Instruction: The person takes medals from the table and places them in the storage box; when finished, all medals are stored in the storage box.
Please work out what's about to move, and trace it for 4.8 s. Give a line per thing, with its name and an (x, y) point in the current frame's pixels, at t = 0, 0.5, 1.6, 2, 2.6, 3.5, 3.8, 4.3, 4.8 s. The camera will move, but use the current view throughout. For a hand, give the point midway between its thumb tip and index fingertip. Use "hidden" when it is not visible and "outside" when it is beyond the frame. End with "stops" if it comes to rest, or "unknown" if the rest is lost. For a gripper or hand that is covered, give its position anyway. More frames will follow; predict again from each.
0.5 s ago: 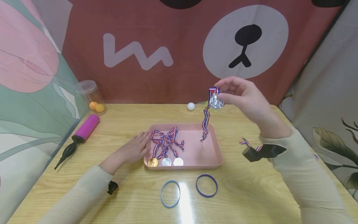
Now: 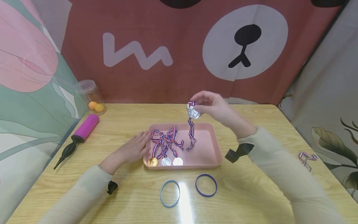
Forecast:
silver medal with striped ribbon: (194, 113) (184, 118) (187, 144) (188, 154) (188, 161) stops
right hand: (194, 105) (183, 111) (187, 139) (189, 152) (189, 159) (199, 142) (217, 135) (264, 137) (278, 163)

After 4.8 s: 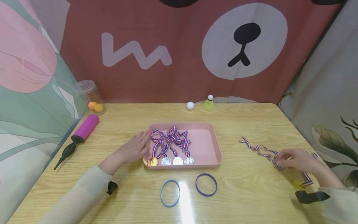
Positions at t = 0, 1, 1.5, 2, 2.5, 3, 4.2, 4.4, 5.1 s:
silver medal with striped ribbon: (277, 164) (277, 156) (277, 156) (277, 149) (269, 141) (259, 131) (206, 136) (203, 137) (200, 155)
right hand: (278, 162) (280, 157) (280, 156) (279, 148) unknown

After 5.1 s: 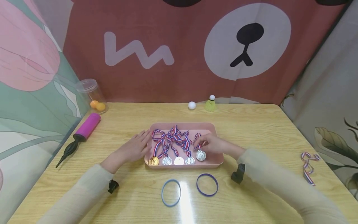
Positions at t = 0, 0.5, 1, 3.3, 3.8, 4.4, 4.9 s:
gold medal with striped ribbon: (308, 171) (308, 171) (308, 171) hidden hidden (292, 175) (288, 154)

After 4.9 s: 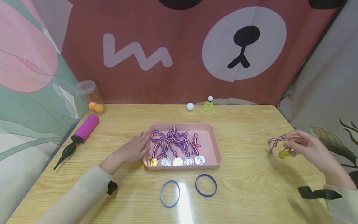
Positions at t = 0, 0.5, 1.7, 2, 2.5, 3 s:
gold medal with striped ribbon: (285, 153) (265, 136) (218, 141) (214, 141) (212, 155) (212, 159)
right hand: (287, 142) (268, 126) (214, 126) (211, 127) (207, 143) (207, 149)

